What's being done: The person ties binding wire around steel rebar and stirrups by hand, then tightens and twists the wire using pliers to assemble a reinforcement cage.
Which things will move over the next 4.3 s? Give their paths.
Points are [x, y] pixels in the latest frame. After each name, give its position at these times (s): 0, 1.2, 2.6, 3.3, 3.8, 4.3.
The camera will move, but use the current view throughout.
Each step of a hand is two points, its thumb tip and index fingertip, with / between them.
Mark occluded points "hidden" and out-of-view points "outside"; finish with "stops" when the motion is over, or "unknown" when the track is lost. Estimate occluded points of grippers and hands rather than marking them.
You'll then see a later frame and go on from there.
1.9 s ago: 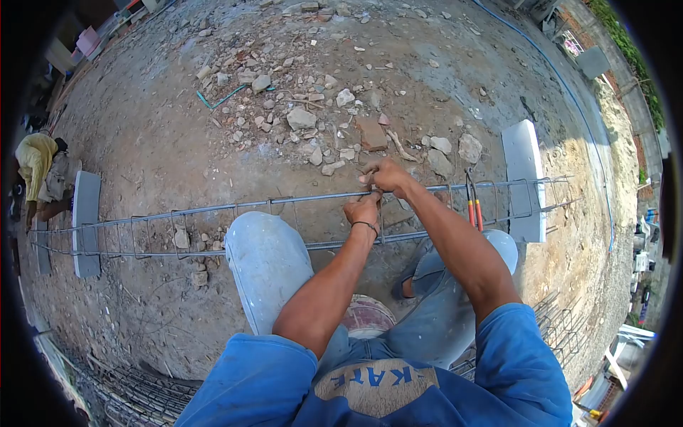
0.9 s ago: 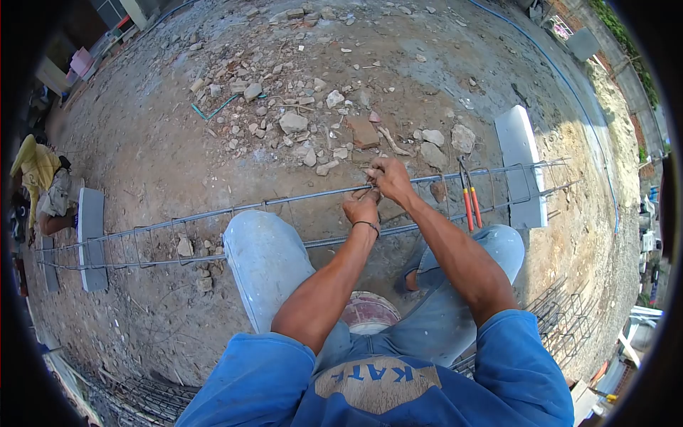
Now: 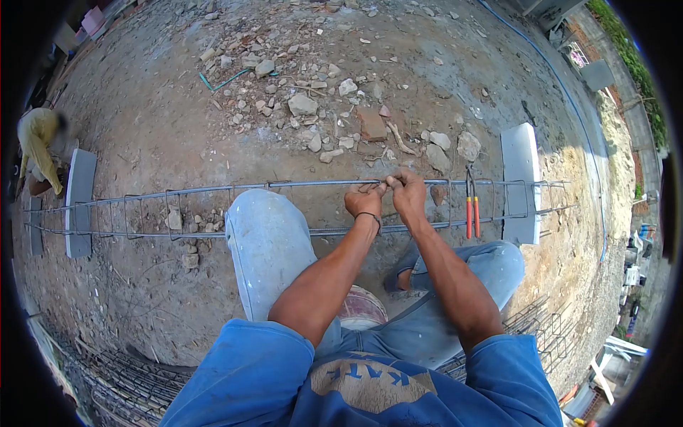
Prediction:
right hand: [390, 180]/[391, 180] [380, 183]/[375, 172] [393, 158]/[388, 156] [391, 177]/[396, 177] [392, 188]/[392, 188] [434, 185]/[447, 177]

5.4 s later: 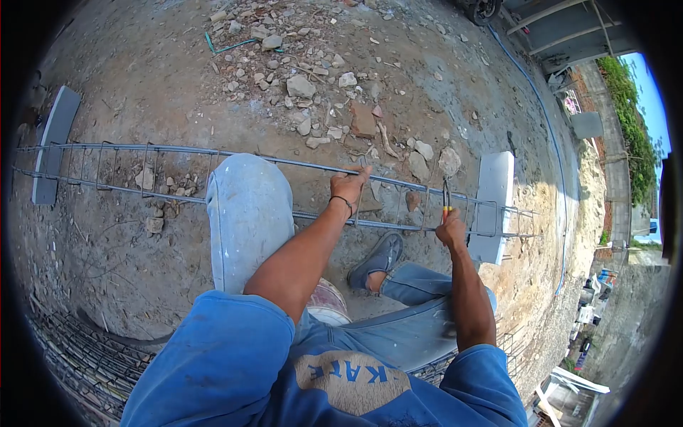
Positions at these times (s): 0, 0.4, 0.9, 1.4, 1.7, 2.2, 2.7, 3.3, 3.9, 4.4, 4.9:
pliers with red and yellow handles: [447, 209] [433, 180] [390, 151] [384, 149] [372, 145] [379, 155] [397, 199] [400, 200] [369, 214] [377, 217] [396, 187]
left hand: [370, 170]/[363, 171] [369, 181]/[360, 167] [370, 183]/[362, 168] [372, 182]/[361, 169] [373, 181]/[362, 169] [371, 184]/[362, 169] [368, 184]/[360, 167] stops
right hand: [441, 226]/[452, 214] [435, 186]/[441, 187] [411, 150]/[399, 128] [406, 146]/[392, 127] [393, 136]/[384, 124] [405, 157]/[413, 156] [397, 206]/[409, 213] [400, 206]/[409, 215] [364, 228]/[368, 230] [369, 235]/[377, 230] [410, 197]/[417, 182]

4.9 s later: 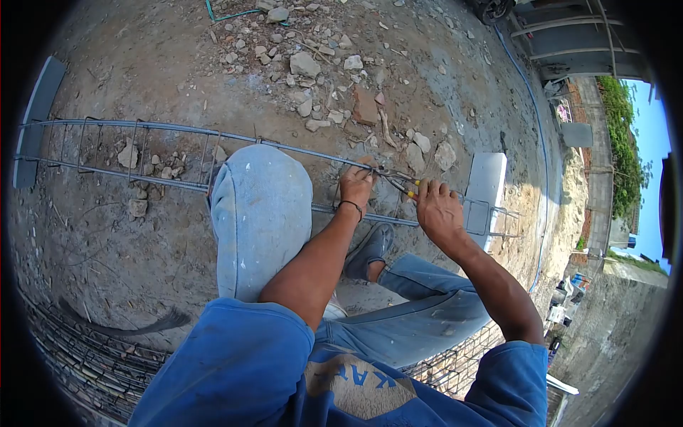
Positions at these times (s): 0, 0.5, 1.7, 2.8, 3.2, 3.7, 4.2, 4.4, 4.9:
pliers with red and yellow handles: [411, 188] [412, 179] [402, 207] [412, 186] [412, 190] [405, 184] [411, 172] [407, 188] [430, 215]
left hand: [372, 178]/[370, 158] [371, 177]/[370, 158] [372, 181]/[368, 163] [411, 165]/[416, 176] [408, 164]/[415, 176] [410, 165]/[414, 175] [403, 155]/[411, 166] [400, 158]/[408, 166] [413, 164]/[416, 181]
right hand: [421, 197]/[429, 182] [423, 184]/[427, 166] [399, 213]/[404, 222] [421, 211]/[425, 194] [420, 206]/[425, 213] [425, 201]/[426, 189] [424, 188]/[424, 170] [423, 198]/[424, 184] [408, 215]/[409, 213]

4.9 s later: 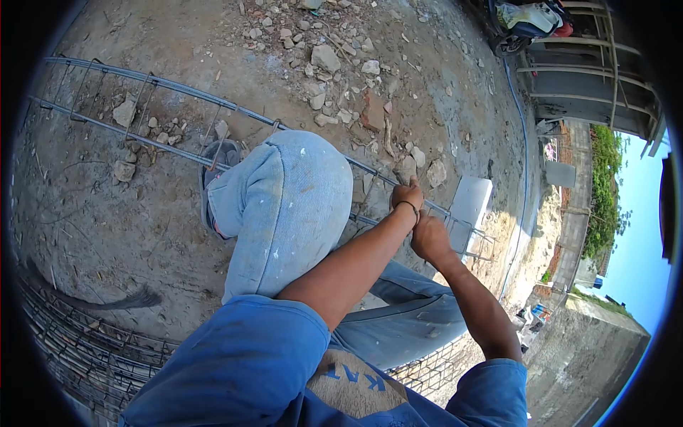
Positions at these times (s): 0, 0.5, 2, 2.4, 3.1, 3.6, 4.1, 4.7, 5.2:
pliers with red and yellow handles: [430, 228] [445, 257] [482, 308] [480, 303] [486, 334] hidden hidden hidden hidden
left hand: [417, 177]/[416, 193] [387, 189]/[379, 189] [362, 191]/[343, 176] [380, 207]/[378, 193] [401, 258]/[407, 242] [136, 267]/[134, 257] [164, 256]/[161, 252] [165, 114]/[131, 100] [120, 136]/[111, 147]
right hand: [410, 225]/[410, 223] [443, 265]/[437, 248] [478, 309]/[480, 300] [475, 305]/[478, 296] [476, 333]/[481, 324] [401, 292]/[403, 290] [412, 281]/[415, 279] [421, 284]/[421, 285] [426, 283]/[424, 285]

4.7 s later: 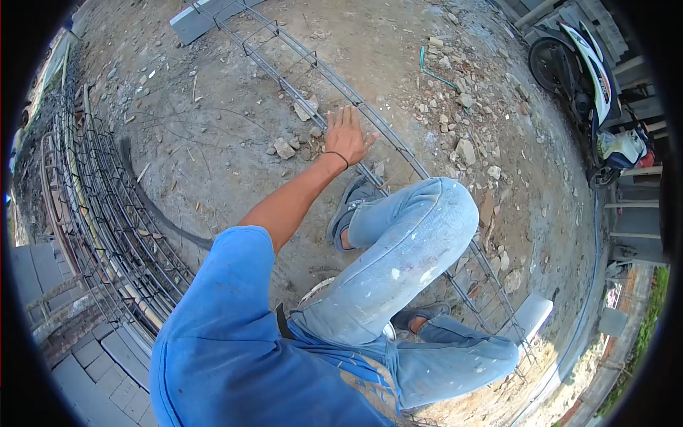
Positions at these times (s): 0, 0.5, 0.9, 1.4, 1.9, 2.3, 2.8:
pliers with red and yellow handles: hidden hidden hidden [488, 258] [404, 173] [403, 191] [410, 192]
left hand: [374, 130]/[351, 103] [330, 120]/[306, 122] [336, 118]/[342, 133] [341, 121]/[345, 134] [345, 136]/[342, 139] [344, 136]/[342, 138] [334, 121]/[340, 131]
right hand: [470, 359]/[468, 362] [476, 359]/[472, 363] [509, 392]/[505, 395] [483, 286]/[488, 274] [415, 190]/[417, 180] [409, 203]/[414, 203] [416, 203]/[424, 206]

